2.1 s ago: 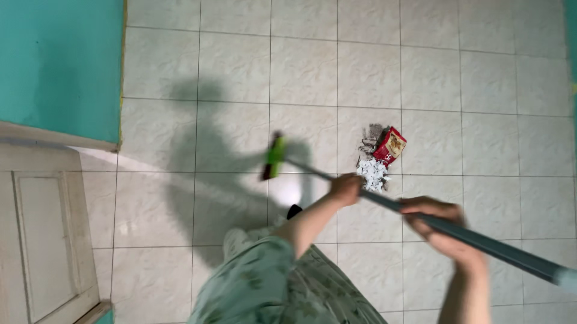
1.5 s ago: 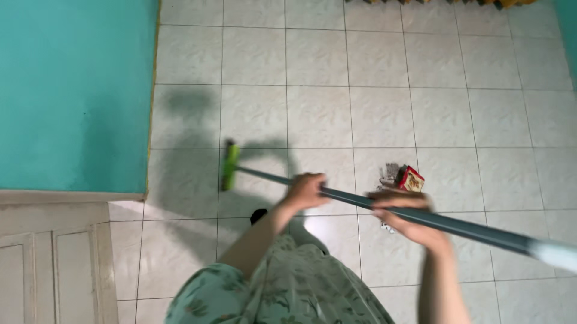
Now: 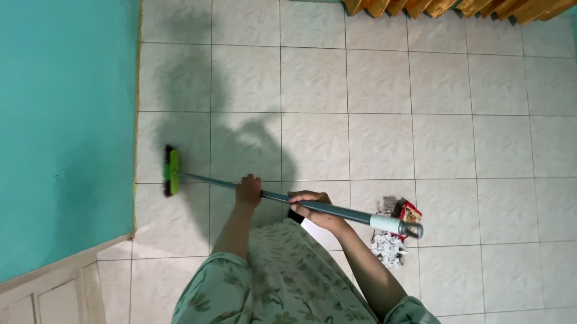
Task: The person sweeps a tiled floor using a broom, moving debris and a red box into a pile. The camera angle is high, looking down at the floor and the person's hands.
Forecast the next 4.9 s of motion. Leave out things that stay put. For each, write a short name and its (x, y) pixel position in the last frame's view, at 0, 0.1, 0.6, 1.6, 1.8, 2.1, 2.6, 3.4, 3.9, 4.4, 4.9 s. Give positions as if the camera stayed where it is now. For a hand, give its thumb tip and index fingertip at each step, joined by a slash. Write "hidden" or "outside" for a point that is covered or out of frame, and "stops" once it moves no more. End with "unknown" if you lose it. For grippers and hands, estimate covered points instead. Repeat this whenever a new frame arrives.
broom with green head and grey handle: (273, 196) (293, 193) (399, 159) (314, 124) (376, 173) (426, 214) (347, 106) (414, 162) (403, 135) (485, 201) (454, 67)
left hand: (260, 190)/(259, 186) (280, 184)/(281, 180) (388, 159)/(391, 153) (306, 122)/(307, 118) (363, 172)/(368, 170) (403, 211)/(410, 206) (331, 102)/(338, 101) (390, 168)/(395, 169) (382, 132)/(387, 135) (456, 205)/(453, 204) (425, 78)/(428, 73)
right hand: (296, 209)/(293, 203) (316, 203)/(311, 198) (416, 173)/(414, 167) (330, 133)/(329, 125) (391, 182)/(394, 173) (441, 221)/(446, 217) (362, 113)/(363, 113) (446, 141)/(453, 142) (431, 144)/(434, 142) (521, 195)/(528, 192) (487, 62)/(488, 61)

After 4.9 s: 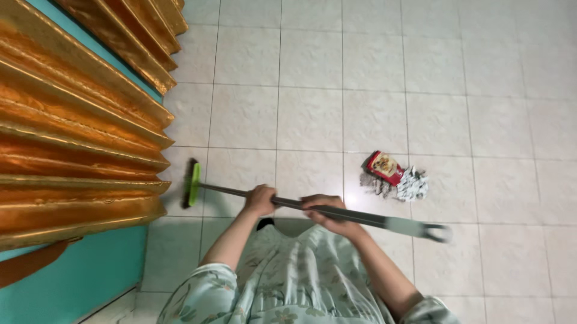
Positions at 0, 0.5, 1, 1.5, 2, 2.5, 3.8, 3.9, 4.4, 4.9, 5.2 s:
broom with green head and grey handle: (287, 202) (361, 206) (380, 235) (358, 259) (474, 302) (312, 317) outside outside outside outside (373, 317)
left hand: (282, 205)/(274, 200) (346, 203)/(349, 201) (369, 229)/(366, 222) (336, 250)/(341, 247) (441, 270)/(442, 269) (298, 308)/(296, 300) outside outside (506, 323)/(512, 321) (447, 309)/(446, 306) (346, 302)/(345, 296)
right hand: (310, 214)/(306, 208) (376, 216)/(373, 207) (398, 262)/(402, 254) (392, 283)/(387, 274) outside outside outside outside outside outside outside

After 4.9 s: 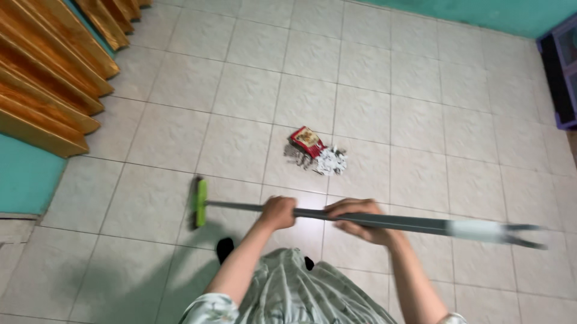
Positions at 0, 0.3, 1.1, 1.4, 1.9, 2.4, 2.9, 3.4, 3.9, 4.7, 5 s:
broom with green head and grey handle: (309, 213) (217, 207) (289, 157) (229, 129) (272, 122) (278, 85) (168, 78) (228, 46) (188, 37) outside outside
left hand: (290, 214)/(291, 211) (210, 212)/(211, 207) (287, 164)/(288, 163) (221, 144)/(223, 139) (265, 135)/(268, 133) (274, 99)/(274, 99) (169, 95)/(170, 90) (241, 68)/(242, 68) (189, 62)/(190, 56) (259, 12)/(258, 9) (208, 7)/(208, 3)
right hand: (336, 226)/(331, 218) (231, 212)/(227, 205) (279, 155)/(278, 144) (234, 117)/(233, 113) (277, 108)/(274, 101) (281, 67)/(279, 61) (167, 61)/(170, 60) (205, 21)/(209, 15) (183, 9)/(184, 7) outside outside

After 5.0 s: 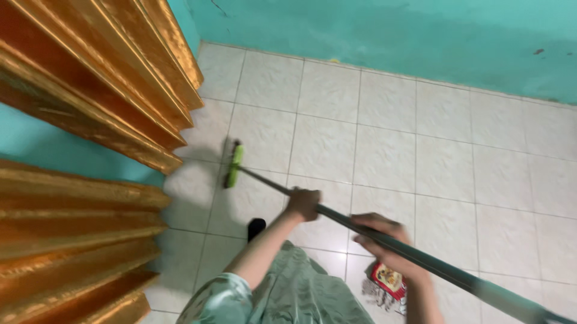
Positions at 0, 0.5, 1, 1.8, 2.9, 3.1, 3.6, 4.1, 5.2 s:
broom with green head and grey handle: (334, 216) (281, 180) (380, 219) (330, 266) outside outside outside outside outside
left hand: (315, 211)/(314, 205) (269, 185)/(272, 181) (370, 219)/(369, 214) (310, 254)/(311, 249) outside outside outside outside outside
right hand: (357, 236)/(353, 223) (299, 181)/(296, 174) (395, 229)/(393, 224) (363, 290)/(358, 280) outside outside outside outside outside

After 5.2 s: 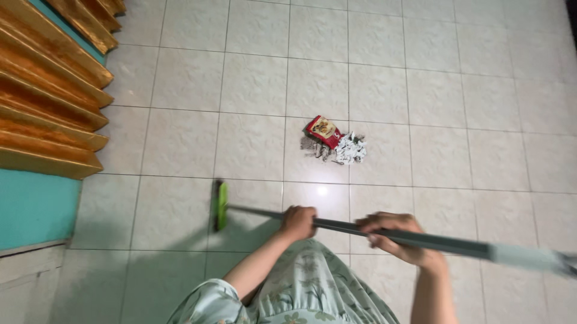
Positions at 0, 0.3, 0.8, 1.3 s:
broom with green head and grey handle: (335, 226) (266, 257) (373, 239) (423, 258)
left hand: (312, 224)/(311, 221) (253, 256)/(253, 252) (347, 230)/(350, 227) (385, 247)/(385, 243)
right hand: (370, 240)/(363, 234) (294, 267)/(286, 260) (408, 260)/(401, 252) (482, 290)/(475, 280)

